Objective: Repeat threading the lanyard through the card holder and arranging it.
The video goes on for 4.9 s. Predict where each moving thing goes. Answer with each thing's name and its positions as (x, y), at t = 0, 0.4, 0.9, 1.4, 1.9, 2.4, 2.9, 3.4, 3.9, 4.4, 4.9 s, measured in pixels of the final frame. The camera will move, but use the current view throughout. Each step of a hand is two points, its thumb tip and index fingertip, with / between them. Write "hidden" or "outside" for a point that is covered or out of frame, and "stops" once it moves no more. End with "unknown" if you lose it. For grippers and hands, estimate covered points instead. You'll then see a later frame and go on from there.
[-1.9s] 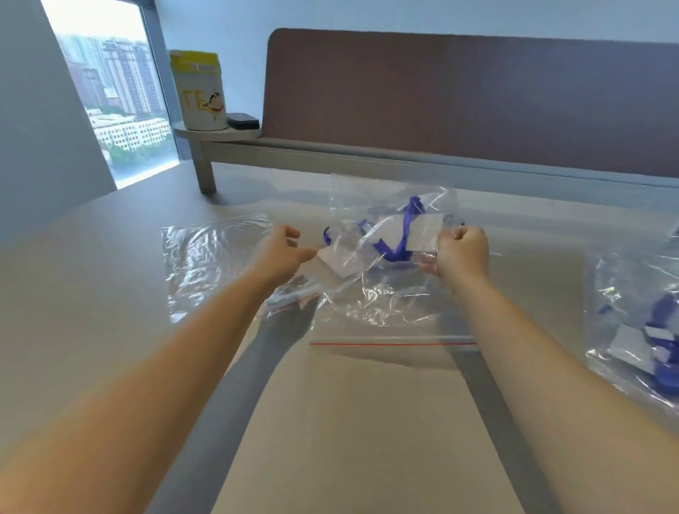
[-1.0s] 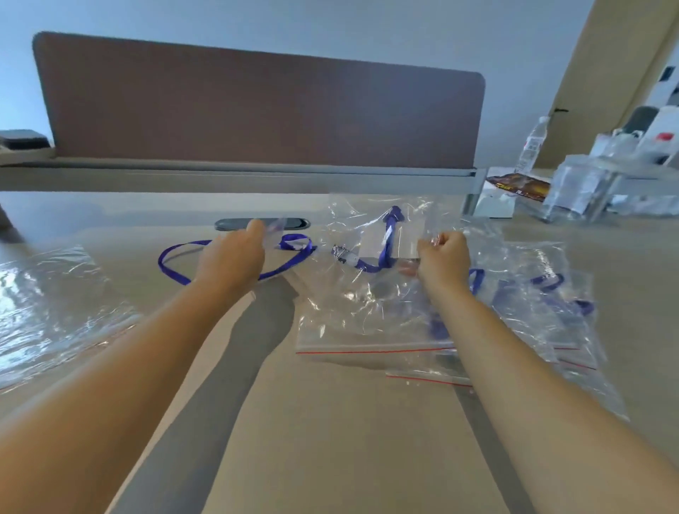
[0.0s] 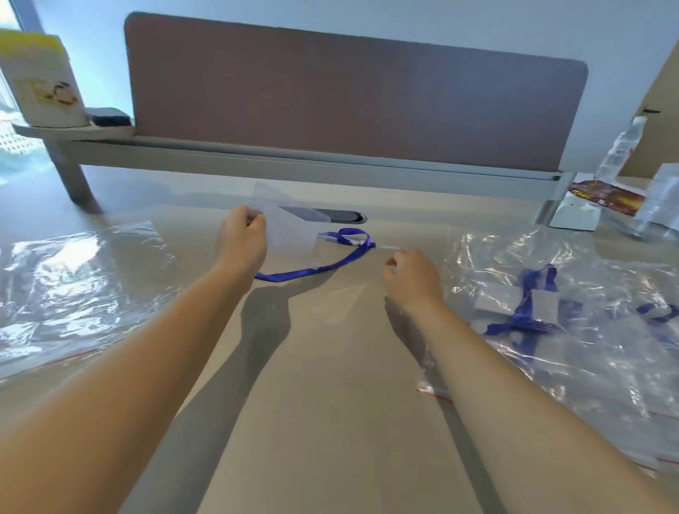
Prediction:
clear card holder with white card: (286, 228) (282, 218) (273, 230) (251, 251) (241, 252) (238, 215) (227, 207) (234, 202) (243, 163) (225, 183) (211, 319)
blue lanyard: (324, 263) (324, 263) (309, 267) (295, 285) (310, 274) (313, 261) (269, 260) (282, 307) (264, 297) (268, 273) (233, 242)
left hand: (254, 213)/(266, 223) (256, 204)/(267, 206) (240, 213)/(248, 212) (218, 233)/(228, 236) (213, 237)/(220, 241) (209, 215)/(215, 213) (201, 201)/(195, 205) (219, 189)/(237, 190) (205, 164)/(216, 167) (180, 169)/(196, 174) (218, 253)/(192, 265)
right hand: (395, 264)/(391, 281) (355, 242)/(359, 235) (356, 277)/(366, 285) (336, 305)/(335, 314) (333, 301)/(335, 306) (317, 197)/(319, 204) (291, 150)/(286, 156) (255, 179)/(252, 190) (223, 190)/(239, 181) (255, 249)/(253, 264) (277, 228)/(279, 240)

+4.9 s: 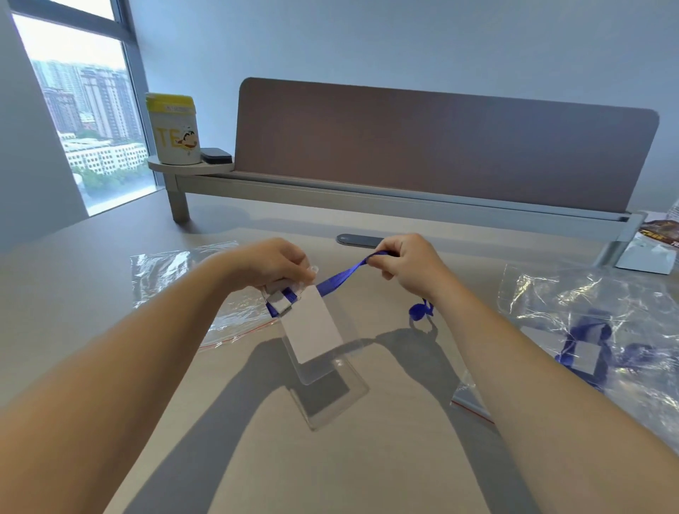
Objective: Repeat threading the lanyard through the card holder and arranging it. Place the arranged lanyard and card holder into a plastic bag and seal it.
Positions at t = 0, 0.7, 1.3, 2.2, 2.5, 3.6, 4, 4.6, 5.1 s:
clear card holder with white card: (312, 329) (301, 193) (294, 303) (298, 239) (293, 246) (284, 271) (277, 266) (233, 263) (245, 258)
blue lanyard: (355, 268) (340, 248) (331, 285) (299, 232) (298, 241) (279, 268) (272, 262) (237, 270) (239, 262)
clear zip bag with red seal: (196, 291) (196, 291) (196, 291) (196, 291) (196, 291) (201, 292) (202, 291) (213, 282) (206, 286)
left hand: (315, 274)/(299, 283) (254, 197)/(258, 205) (293, 263)/(290, 275) (278, 232)/(276, 233) (278, 245)/(283, 247) (211, 310)/(202, 306) (177, 311)/(184, 312) (176, 272)/(191, 268) (193, 231)/(199, 242)
right hand: (365, 256)/(367, 266) (341, 254)/(337, 268) (356, 288)/(375, 294) (316, 241)/(310, 233) (306, 252)/(307, 238) (293, 246)/(294, 251) (293, 245)/(288, 246) (260, 249)/(249, 239) (248, 226)/(252, 242)

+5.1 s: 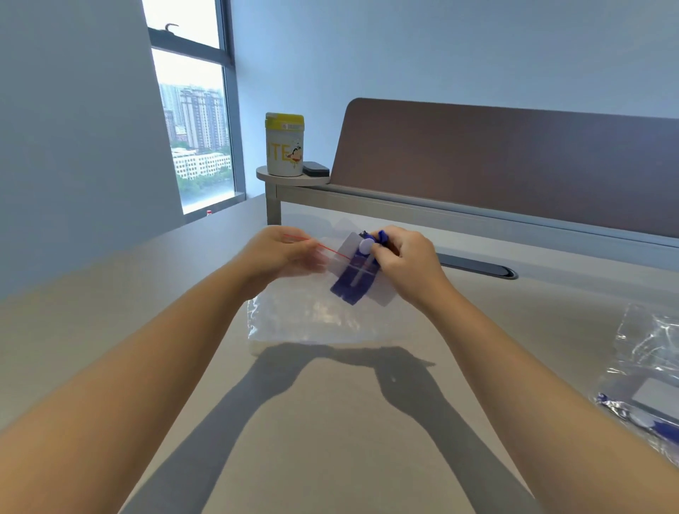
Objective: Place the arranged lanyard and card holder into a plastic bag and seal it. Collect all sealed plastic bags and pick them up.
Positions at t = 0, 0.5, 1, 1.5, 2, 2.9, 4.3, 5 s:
clear card holder with white card: (363, 269) (343, 316) (338, 329) (330, 338) (337, 337) (339, 353) outside outside
blue lanyard: (358, 272) (333, 314) (326, 327) (323, 332) (330, 333) (325, 353) outside outside
clear zip bag with red seal: (318, 291) (327, 286) (320, 294) (318, 298) (329, 292) (334, 317) outside outside
left hand: (319, 240)/(327, 251) (329, 209)/(327, 218) (308, 217)/(311, 223) (311, 224)/(313, 227) (293, 218)/(296, 220) (279, 258)/(285, 267) (622, 389)/(580, 345) outside
right hand: (371, 239)/(370, 254) (354, 234)/(363, 221) (338, 236)/(338, 239) (307, 231)/(310, 238) (359, 254)/(362, 261) (431, 317)/(418, 320) outside outside

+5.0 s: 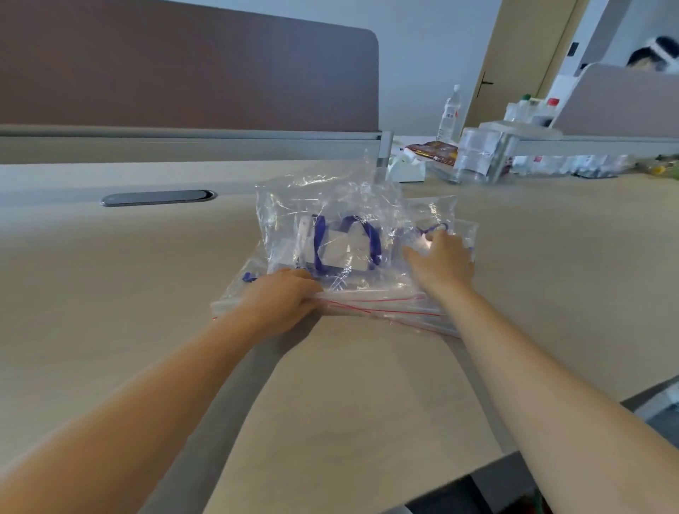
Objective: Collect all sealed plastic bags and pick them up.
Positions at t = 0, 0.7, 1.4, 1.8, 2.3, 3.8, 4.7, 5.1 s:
clear card holder with white card: (345, 249) (345, 249) (390, 236) hidden hidden hidden hidden hidden
blue lanyard: (346, 231) (346, 231) (396, 219) hidden hidden hidden hidden hidden
clear zip bag with red seal: (334, 242) (350, 230) (360, 218) (384, 196) hidden hidden hidden hidden
stack of zip bags with badges: (361, 265) (363, 253) (364, 237) (374, 227) (387, 235) outside outside outside
left hand: (320, 293)/(321, 290) (359, 289)/(366, 276) (347, 261)/(352, 253) (352, 232)/(360, 219) (375, 118)/(381, 113) outside outside outside
right hand: (404, 244)/(420, 242) (394, 322)/(387, 263) (408, 264)/(417, 271) (390, 247)/(412, 233) (429, 117)/(424, 117) unknown

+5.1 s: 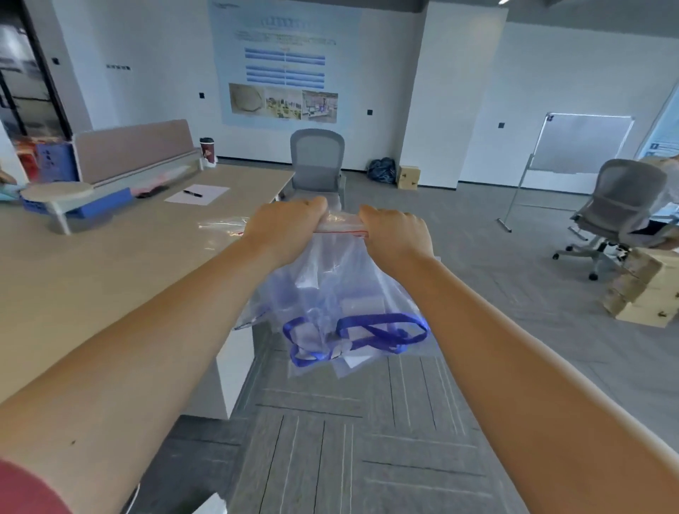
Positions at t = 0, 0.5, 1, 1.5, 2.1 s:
stack of zip bags with badges: (334, 291) (320, 200) (288, 170) (216, 174) (183, 183)
left hand: (294, 218)/(311, 217) (298, 152)/(306, 151) (267, 138)/(270, 136) (191, 149)/(191, 150) (176, 192)/(178, 189)
right hand: (381, 222)/(369, 221) (342, 156)/(335, 152) (295, 140)/(291, 139) (211, 149)/(208, 149) (196, 180)/(193, 181)

